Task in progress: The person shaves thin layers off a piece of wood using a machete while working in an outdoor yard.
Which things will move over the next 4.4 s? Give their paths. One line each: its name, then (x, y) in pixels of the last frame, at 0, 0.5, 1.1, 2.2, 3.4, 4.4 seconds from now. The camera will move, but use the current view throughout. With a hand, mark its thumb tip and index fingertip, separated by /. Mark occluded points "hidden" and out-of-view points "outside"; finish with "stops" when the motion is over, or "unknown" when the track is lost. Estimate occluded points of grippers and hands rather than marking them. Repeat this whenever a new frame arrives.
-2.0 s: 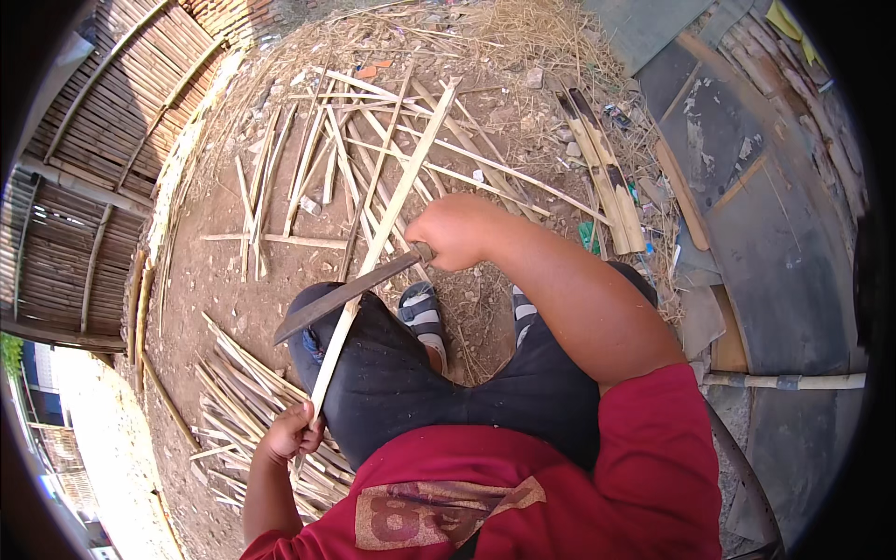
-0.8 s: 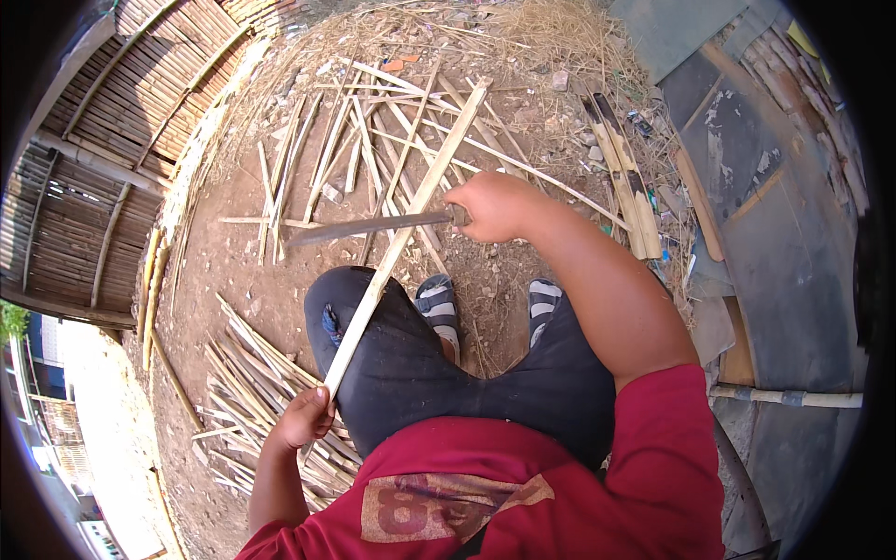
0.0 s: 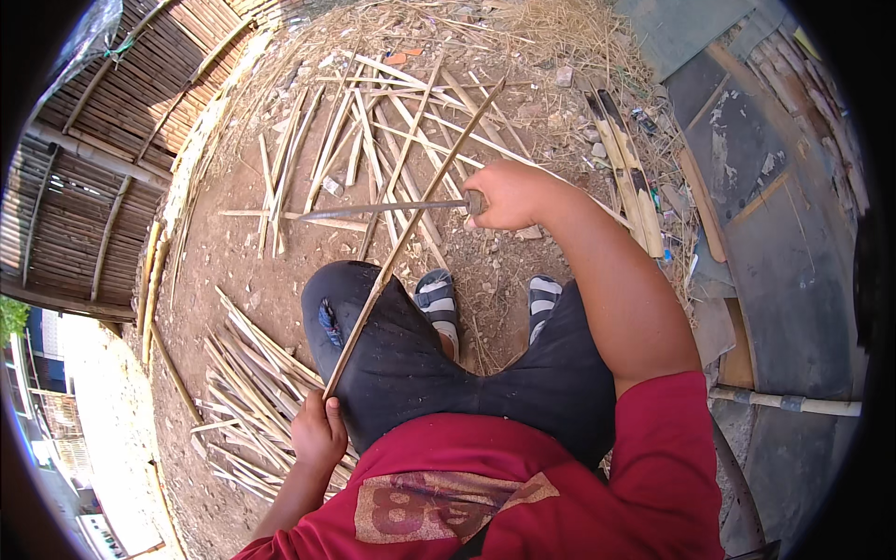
machete: (395, 207) (401, 214) (380, 229) (421, 149) (442, 118) (424, 99)
thin pale bamboo strip: (406, 235) (412, 232) (409, 236) (406, 223) (419, 220) (514, 46)
left hand: (332, 398)/(327, 400) (336, 397)/(331, 400) (334, 394)/(330, 408) (330, 391)/(328, 407) (328, 386)/(328, 403) (433, 162)/(391, 171)
right hand: (476, 228)/(471, 193) (491, 227)/(483, 197) (474, 236)/(469, 207) (500, 201)/(494, 172) (505, 175)/(516, 156) (529, 132)/(535, 111)

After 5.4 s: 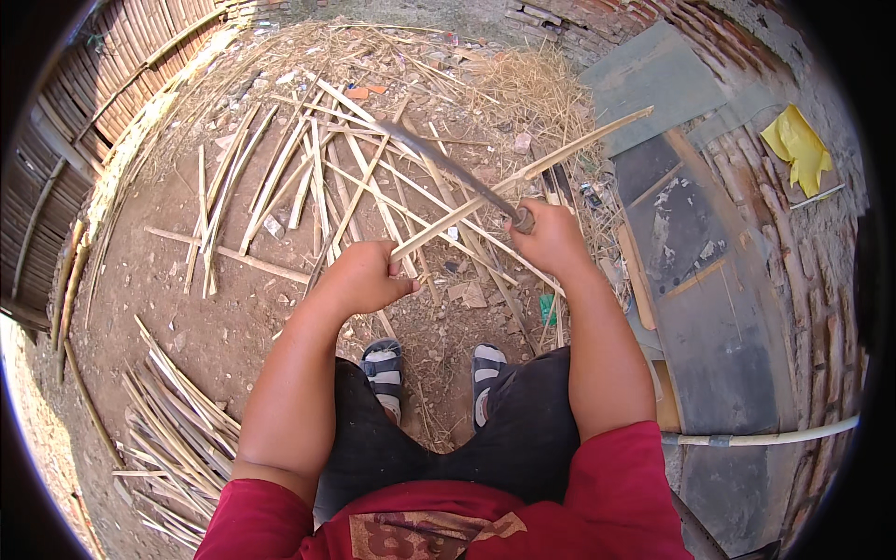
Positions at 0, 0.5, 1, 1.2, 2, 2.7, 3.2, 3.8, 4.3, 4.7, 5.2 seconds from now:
machete: (455, 171) (645, 231) (635, 256) (634, 252) (613, 256) (591, 236) (617, 244) (659, 291) (660, 289) (657, 281) (642, 258)
thin pale bamboo strip: (518, 176) (367, 122) (186, 388) (197, 383) stops
narrow brownish bamboo strip: (322, 255) (322, 255) (322, 255) (322, 255) (305, 306) (286, 280) (282, 233) (287, 252) stops
long thick bamboo strip: (231, 253) (231, 253) (231, 253) (231, 253) (231, 253) (231, 253) (231, 253) (231, 253) (231, 253) (239, 252) (214, 212)
left hand: (413, 289)/(381, 278) (307, 239)/(278, 250) (223, 456)/(187, 461) (236, 451)/(205, 453) (291, 397)/(272, 390) (276, 375)/(268, 375) (304, 288)/(291, 277) (355, 307)/(345, 301) (316, 293)/(317, 280) (312, 290)/(315, 281) (266, 215)/(271, 198)
right hand: (510, 230)/(523, 216) (620, 228)/(622, 234) (610, 258)/(614, 268) (610, 255)/(612, 264) (598, 257)/(600, 265) (574, 240)/(577, 248) (599, 252)/(602, 262) (643, 297)/(645, 308) (645, 296)/(648, 307) (642, 287)/(645, 301) (624, 269)/(626, 279)

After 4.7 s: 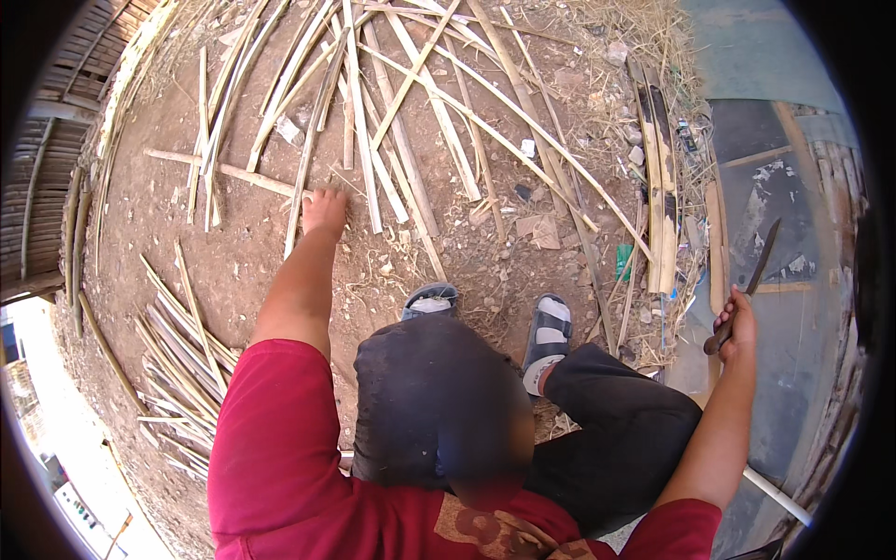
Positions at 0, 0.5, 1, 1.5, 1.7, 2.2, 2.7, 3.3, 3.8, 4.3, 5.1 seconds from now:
machete: (752, 284) (750, 257) (739, 228) (772, 163) (809, 177) (851, 198) (846, 206) hidden (852, 235) (819, 200) (688, 209)
long thick bamboo strip: (238, 174) (189, 140) (126, 74) outside outside hidden (856, 262) (828, 214) (784, 186) (676, 84) (606, 138)
left hand: (336, 207)/(341, 194) (259, 132)/(264, 107) unknown
right hand: (735, 284)/(734, 300) (729, 262)/(727, 274) (716, 222)/(714, 235) (728, 216)/(726, 224) (757, 241)/(748, 238) (767, 304)/(771, 250) (773, 287)/(767, 263) (784, 303)/(781, 291) (787, 300)/(780, 286) (780, 240)/(776, 228) (713, 311)/(734, 286)

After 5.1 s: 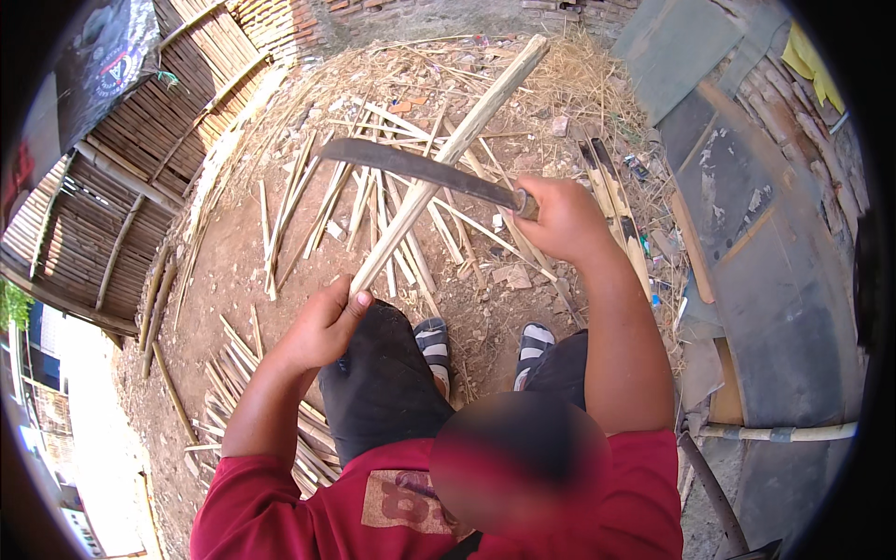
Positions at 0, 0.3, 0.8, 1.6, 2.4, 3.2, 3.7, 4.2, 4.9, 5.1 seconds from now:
machete: (427, 169) (409, 202) (473, 164) (458, 181) (548, 133) (412, 265) (443, 213) (484, 166) (410, 263) (426, 249)
long thick bamboo strip: (437, 171) (440, 187) (453, 228) (444, 236) (459, 266) (424, 266) (434, 265) (442, 262) (454, 258) (444, 253)
left hand: (369, 293)/(361, 301) (393, 316)/(373, 309) (436, 329)/(424, 327) (434, 337)/(424, 327) (340, 463)/(317, 436) (328, 428)/(339, 450) (337, 426)/(340, 446) stops
right hand: (521, 218)/(526, 196) (506, 236)/(502, 214) (529, 223)/(532, 204) (514, 234)/(523, 218) (517, 204)/(521, 197) (479, 275)/(476, 248) (503, 252)/(509, 229) (525, 229)/(535, 198) (494, 269)/(494, 248) (500, 262)/(501, 245)

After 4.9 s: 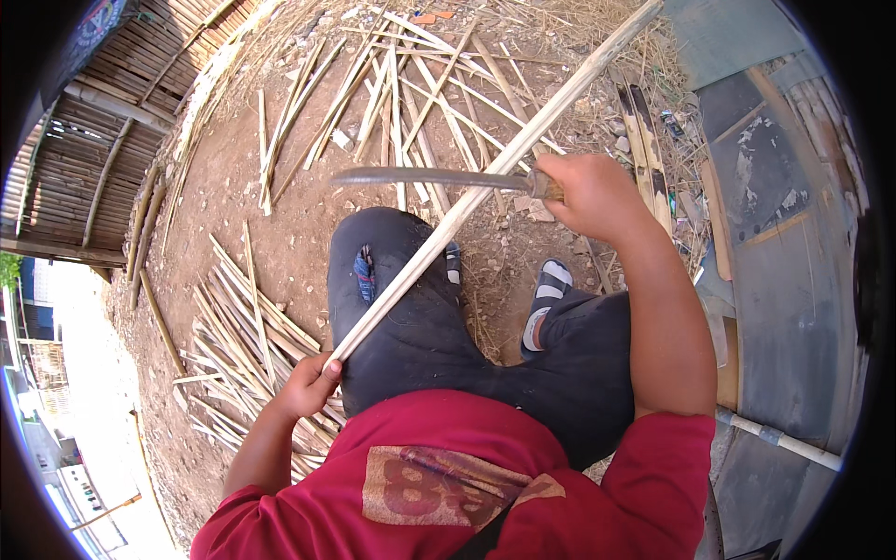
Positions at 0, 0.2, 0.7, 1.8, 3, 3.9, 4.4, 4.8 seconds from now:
machete: (448, 176) (466, 163) (463, 151) (430, 180) (494, 131) (479, 124) (471, 117) (479, 113)
long thick bamboo strip: (490, 178) (480, 172) (463, 153) (460, 157) (471, 156) (457, 153) (452, 152) (444, 158)
left hand: (338, 362)/(337, 383) (343, 358)/(340, 378) (343, 358)/(343, 373) (341, 363)/(339, 373) (342, 351)/(330, 356) (333, 356)/(324, 362) (330, 386)/(325, 395) (325, 387)/(319, 396)
right hand: (547, 198)/(550, 175) (551, 192)/(553, 173) (556, 188)/(556, 165) (524, 196)/(532, 179) (571, 202)/(566, 180) (561, 176)/(562, 152) (565, 174)/(562, 143) (571, 169)/(566, 142)

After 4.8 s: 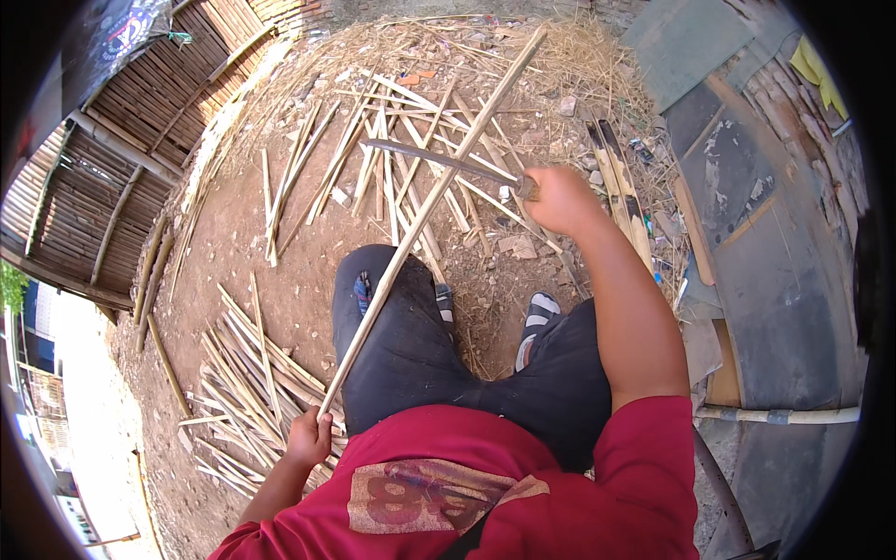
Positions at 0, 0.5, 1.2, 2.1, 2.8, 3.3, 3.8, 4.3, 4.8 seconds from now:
machete: (451, 162) (478, 143) (487, 155) (543, 115) (423, 240) (443, 211) (452, 188) (429, 183) (426, 211)
long thick bamboo strip: (428, 206) (432, 219) (434, 226) (442, 240) (435, 232) (445, 231) (443, 218) (426, 210) (430, 215)
left hand: (330, 414)/(325, 423) (322, 426)/(321, 431) (321, 420)/(316, 424) (309, 424)/(302, 424) (312, 426)/(306, 431) (325, 418)/(320, 429) (331, 409)/(325, 421) (330, 414)/(326, 424) (326, 407)/(320, 418)
right hand: (532, 199)/(526, 177) (552, 194)/(552, 174) (551, 195)/(551, 179) (579, 189)/(579, 173) (521, 235)/(510, 208) (524, 240)/(519, 219) (530, 222)/(530, 212) (513, 215)/(510, 193) (517, 225)/(509, 197)

